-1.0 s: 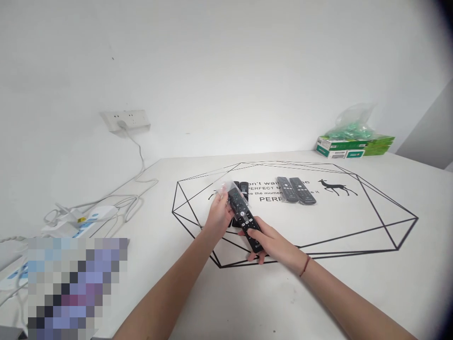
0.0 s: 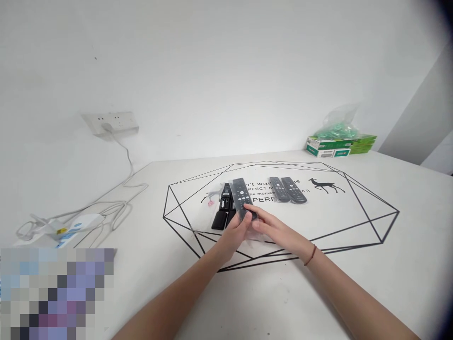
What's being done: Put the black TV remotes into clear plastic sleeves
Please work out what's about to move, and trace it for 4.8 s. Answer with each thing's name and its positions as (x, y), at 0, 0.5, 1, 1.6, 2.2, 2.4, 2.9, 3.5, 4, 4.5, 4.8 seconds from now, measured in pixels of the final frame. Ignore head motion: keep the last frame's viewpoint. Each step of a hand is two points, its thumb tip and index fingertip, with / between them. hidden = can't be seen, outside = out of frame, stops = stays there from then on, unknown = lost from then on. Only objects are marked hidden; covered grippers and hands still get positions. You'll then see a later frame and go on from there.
black TV remote: (243, 199) (254, 202) (239, 190) (310, 173) (303, 188) (299, 188) (304, 191) stops
black TV remote: (233, 199) (233, 199) (233, 199) (233, 199) (233, 199) (233, 199) (227, 196) (231, 209) (237, 208) (242, 200) (242, 196)
black battery cover: (231, 218) (231, 218) (231, 218) (231, 218) (231, 218) (231, 218) (226, 219) (228, 238) (236, 220) (244, 215) (243, 212)
clear plastic sleeve: (243, 199) (254, 202) (239, 190) (310, 173) (303, 188) (299, 188) (304, 191) stops
left hand: (251, 213)/(255, 206) (253, 217)/(256, 217) (242, 204)/(245, 203) (247, 214)/(244, 198) (240, 220)/(243, 222) (234, 228)/(234, 237) (224, 221)/(224, 229) (225, 223)/(228, 226) (237, 220)/(239, 216) (246, 215)/(239, 201) (248, 215)/(247, 204)
right hand: (252, 226)/(245, 207) (260, 218)/(249, 204) (252, 220)/(252, 198) (313, 186)/(314, 180) (315, 192)/(313, 194) (294, 195)/(296, 190) (231, 231)/(231, 214) (239, 254)/(235, 234) (241, 229)/(243, 218) (248, 215)/(247, 204) (249, 215)/(248, 206)

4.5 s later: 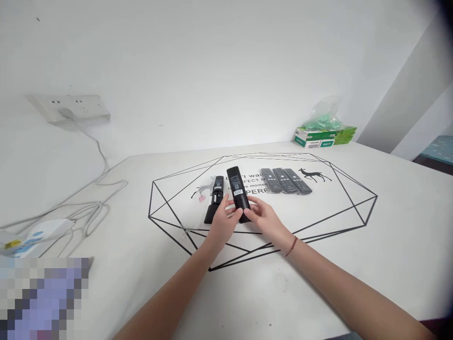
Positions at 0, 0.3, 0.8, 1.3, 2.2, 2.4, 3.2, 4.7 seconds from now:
black TV remote: (239, 194) (239, 190) (237, 191) (247, 200) (234, 216) (231, 218) (229, 221) (234, 191)
clear plastic sleeve: (202, 195) (202, 195) (202, 195) (203, 193) (187, 188) (183, 188) (181, 189) (234, 191)
left hand: (241, 209)/(233, 194) (243, 209)/(241, 197) (244, 209)/(239, 205) (208, 198)/(205, 196) (180, 186)/(183, 182) (178, 187)/(181, 183) (178, 189)/(181, 187) (243, 203)/(248, 204)
right hand: (244, 209)/(242, 198) (245, 209)/(242, 199) (241, 218)/(237, 201) (252, 217)/(244, 210) (243, 232)/(240, 230) (242, 236)/(238, 234) (241, 241)/(236, 239) (247, 217)/(241, 200)

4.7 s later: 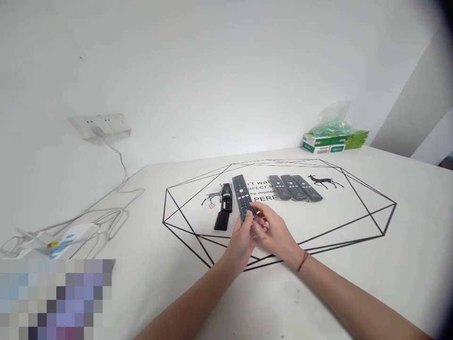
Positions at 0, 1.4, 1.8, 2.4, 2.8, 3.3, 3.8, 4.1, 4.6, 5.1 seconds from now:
black TV remote: (243, 198) (253, 187) (322, 172) (318, 188) stops
black TV remote: (226, 197) (226, 197) (226, 197) (226, 197) (224, 198) (229, 210) (238, 211) (226, 205) (232, 208) (229, 208)
black battery cover: (222, 221) (222, 221) (222, 221) (222, 221) (222, 221) (227, 244) (230, 271) (236, 225) (237, 225) (233, 227)
clear plastic sleeve: (243, 198) (253, 185) (322, 172) (319, 188) stops
left hand: (252, 210)/(257, 211) (253, 211)/(247, 200) (246, 212)/(246, 209) (218, 208)/(221, 210) (216, 211)/(221, 210) (228, 210)/(224, 221) (238, 221)/(233, 211) (235, 202)/(233, 200) (224, 196)/(244, 201) (220, 196)/(238, 199)
right hand: (256, 223)/(250, 206) (259, 211)/(260, 195) (329, 185)/(330, 181) (324, 193)/(331, 189) (227, 234)/(227, 212) (227, 250)/(224, 235) (230, 277)/(228, 265) (239, 237)/(231, 218) (241, 239)/(233, 224) (238, 242)/(229, 230)

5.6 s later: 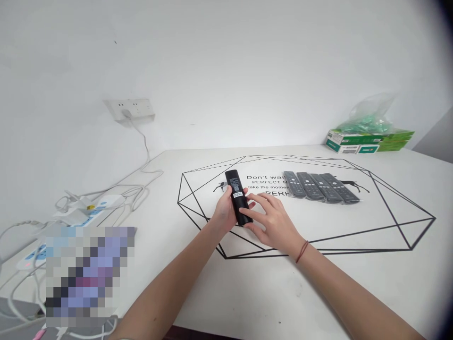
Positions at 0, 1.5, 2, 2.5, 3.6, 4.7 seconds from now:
black TV remote: (239, 197) (239, 214) (239, 213) (238, 213) (247, 188) (261, 189)
clear plastic sleeve: (222, 189) (200, 181) (196, 182) (202, 183) (247, 188) (261, 189)
left hand: (230, 185)/(243, 187) (205, 181)/(203, 178) (203, 181)/(201, 178) (209, 180)/(203, 178) (257, 198)/(263, 204) (263, 201)/(270, 205)
right hand: (249, 222)/(242, 211) (246, 224)/(248, 229) (245, 224)/(247, 229) (245, 224)/(246, 228) (256, 212)/(254, 196) (272, 207)/(261, 194)

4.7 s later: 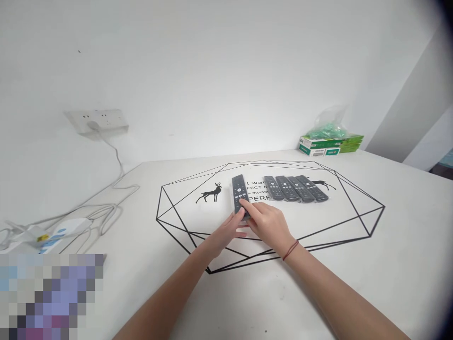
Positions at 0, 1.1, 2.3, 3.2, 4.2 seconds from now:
black TV remote: (241, 197) (300, 160) (324, 186) stops
clear plastic sleeve: (241, 197) (300, 160) (324, 186) stops
left hand: (243, 209)/(252, 212) (249, 223)/(249, 210) (250, 233)/(256, 226) stops
right hand: (253, 214)/(241, 202) (314, 178)/(310, 173) (288, 197)/(284, 200) (271, 211)/(270, 217) (272, 197)/(279, 198)

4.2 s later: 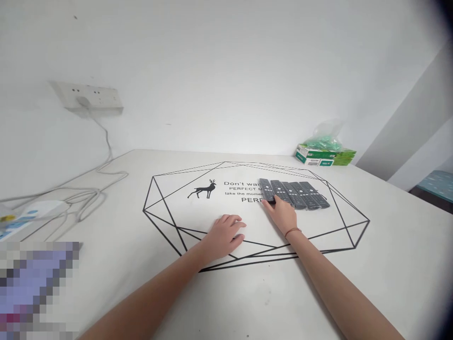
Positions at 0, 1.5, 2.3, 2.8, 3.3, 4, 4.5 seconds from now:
black TV remote: (268, 191) (228, 193) (221, 214) (241, 209) stops
clear plastic sleeve: (268, 191) (227, 188) (196, 183) (185, 189) (196, 198) stops
left hand: (243, 236)/(248, 229) (226, 200)/(225, 187) (193, 182)/(192, 173) (193, 200)/(187, 191) (207, 214)/(200, 205) stops
right hand: (266, 200)/(273, 202) (230, 225)/(225, 224) (223, 238)/(229, 237) (235, 220)/(241, 225) stops

